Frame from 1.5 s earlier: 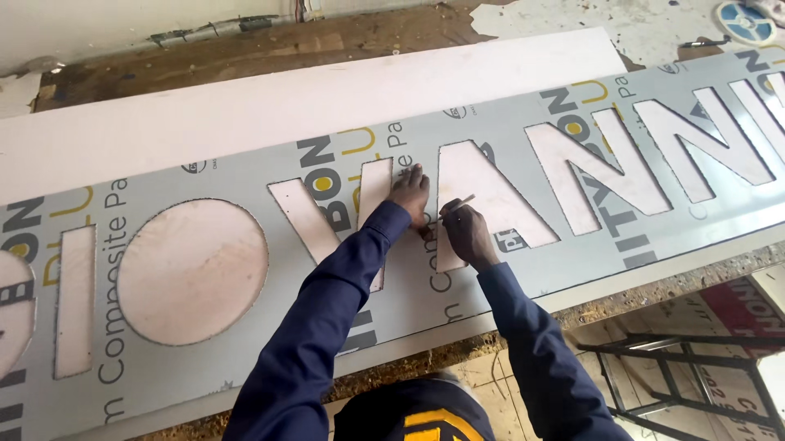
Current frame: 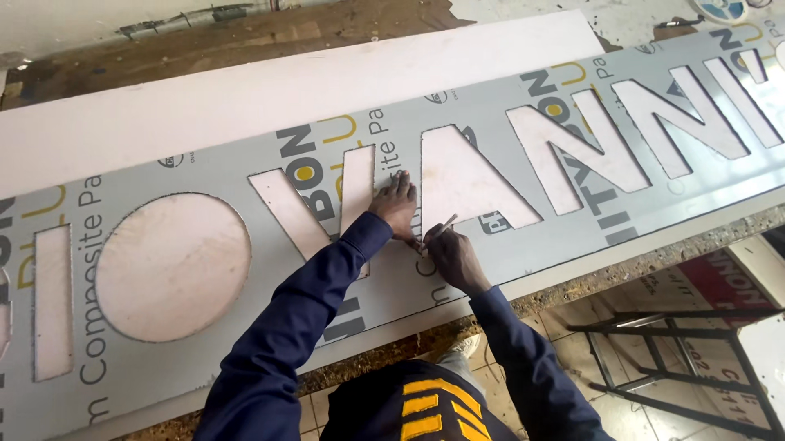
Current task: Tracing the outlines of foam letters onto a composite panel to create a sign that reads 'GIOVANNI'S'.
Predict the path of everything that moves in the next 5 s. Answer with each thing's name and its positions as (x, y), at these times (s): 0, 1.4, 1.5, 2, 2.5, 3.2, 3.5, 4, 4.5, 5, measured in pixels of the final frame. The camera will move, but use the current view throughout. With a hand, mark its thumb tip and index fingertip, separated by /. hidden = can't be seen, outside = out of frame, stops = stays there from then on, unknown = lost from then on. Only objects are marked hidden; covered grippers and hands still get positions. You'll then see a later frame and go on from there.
thin light-colored pencil: (439, 230) (466, 240) (468, 239) (465, 231) (463, 218) (466, 237) (445, 242) (442, 244) (461, 214) (466, 208)
right hand: (427, 237)/(423, 240) (452, 245)/(451, 242) (457, 244)/(457, 241) (454, 236)/(451, 236) (453, 223)/(449, 222) (452, 240)/(453, 240) (436, 246)/(438, 249) (429, 254)/(432, 252) (453, 226)/(457, 227) (455, 212)/(456, 213)

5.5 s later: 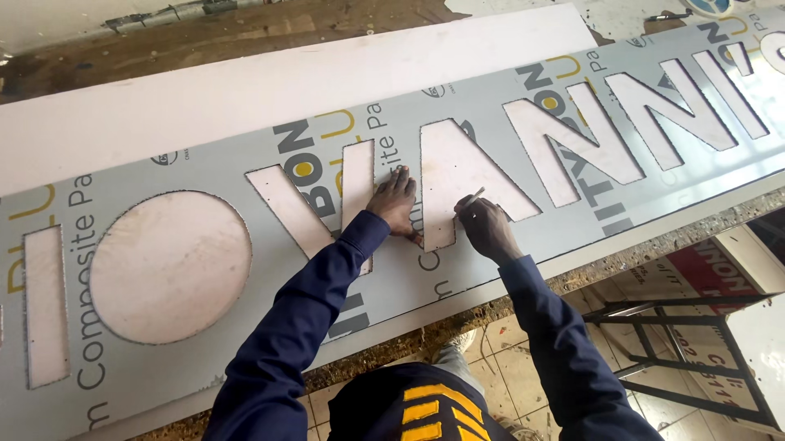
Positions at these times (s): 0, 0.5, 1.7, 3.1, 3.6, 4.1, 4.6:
thin light-colored pencil: (469, 203) (474, 205) (507, 194) (473, 206) (506, 195) (526, 194) (522, 196)
right hand: (458, 208)/(455, 205) (463, 208)/(459, 207) (495, 197)/(494, 199) (460, 219)/(454, 218) (496, 204)/(491, 201) (512, 199)/(507, 198) (506, 196)/(503, 198)

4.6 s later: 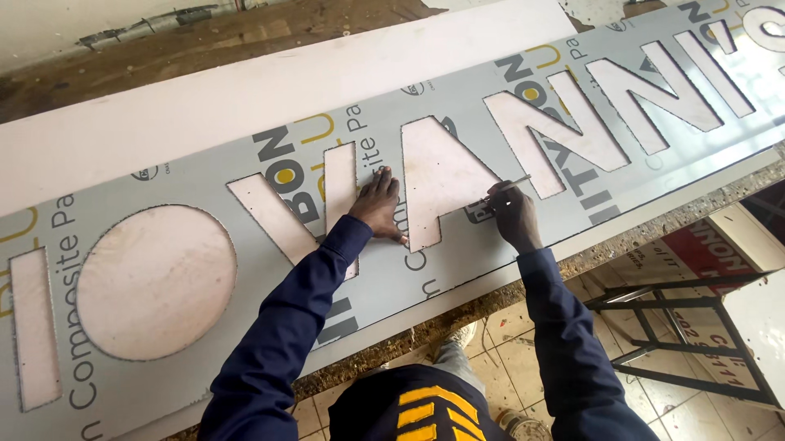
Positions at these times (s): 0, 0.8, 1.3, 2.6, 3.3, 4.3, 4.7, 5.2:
thin light-colored pencil: (505, 189) (510, 193) (522, 197) (519, 196) (547, 186) (542, 176) (526, 165) (512, 157)
left hand: (409, 246)/(394, 183) (411, 244)/(396, 180) (411, 242)/(400, 178) (419, 240)/(402, 180) (440, 221)/(403, 178) stops
right hand: (490, 189)/(487, 192) (499, 197)/(493, 195) (514, 205)/(508, 204) (512, 203)/(506, 201) (536, 193)/(533, 195) (533, 183)/(525, 185) (520, 175)/(512, 173) (508, 166)/(499, 165)

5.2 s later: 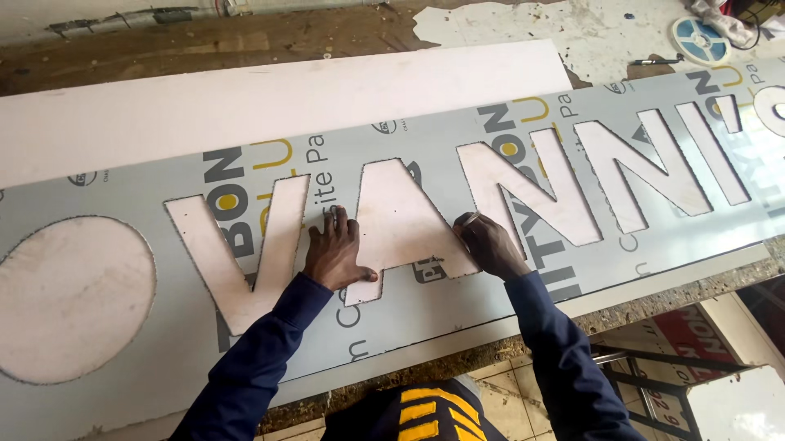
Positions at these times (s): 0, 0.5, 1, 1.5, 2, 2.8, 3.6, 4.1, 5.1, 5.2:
thin light-colored pencil: (467, 222) (460, 211) (449, 195) (436, 181) (422, 163) (403, 147) (413, 152) (457, 171) (490, 212) (495, 213)
left hand: (378, 281)/(349, 229) (377, 281)/(356, 215) (378, 282)/(357, 216) (377, 280)/(357, 214) (377, 280)/(357, 215) (377, 281)/(356, 215) (377, 282)/(356, 217) (377, 283)/(357, 218) (461, 206)/(449, 158) (459, 212)/(448, 158)
right hand: (461, 231)/(452, 228) (454, 220)/(446, 216) (443, 207)/(437, 203) (433, 192)/(424, 187) (422, 176)/(413, 170) (401, 156)/(393, 154) (402, 158)/(399, 159) (444, 175)/(441, 186) (480, 216)/(471, 207) (482, 215)/(473, 207)

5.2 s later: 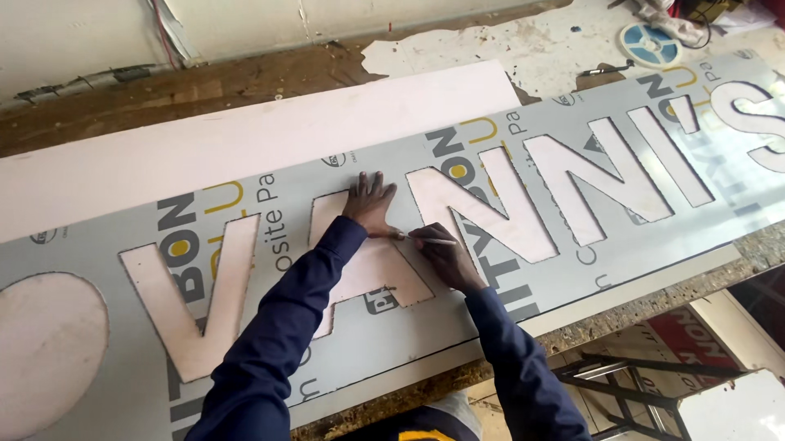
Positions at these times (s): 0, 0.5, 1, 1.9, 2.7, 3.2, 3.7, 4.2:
thin light-colored pencil: (430, 240) (459, 198) (447, 168) (427, 164) (442, 153) (441, 152) (423, 153) (413, 162)
right hand: (416, 243)/(411, 235) (441, 199)/(435, 195) (428, 174)/(429, 180) (412, 168)/(410, 173) (431, 160)/(430, 165) (436, 156)/(436, 159) (419, 157)/(423, 160) (408, 165)/(408, 165)

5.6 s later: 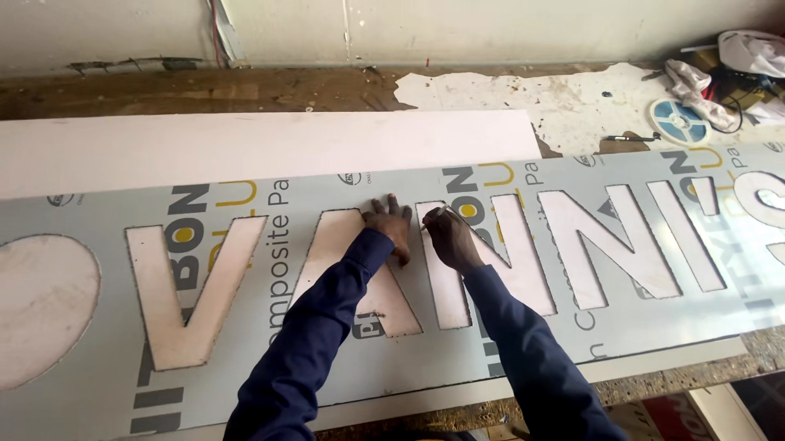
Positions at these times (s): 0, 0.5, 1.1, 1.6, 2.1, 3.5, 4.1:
thin light-colored pencil: (433, 217) (437, 230) (439, 244) (446, 265) (452, 286) (457, 316) (472, 321)
right hand: (425, 219)/(425, 219) (427, 233)/(428, 233) (429, 247)/(430, 247) (438, 270)/(435, 270) (445, 291)/(439, 294) (447, 320)/(446, 321) (461, 324)/(461, 325)

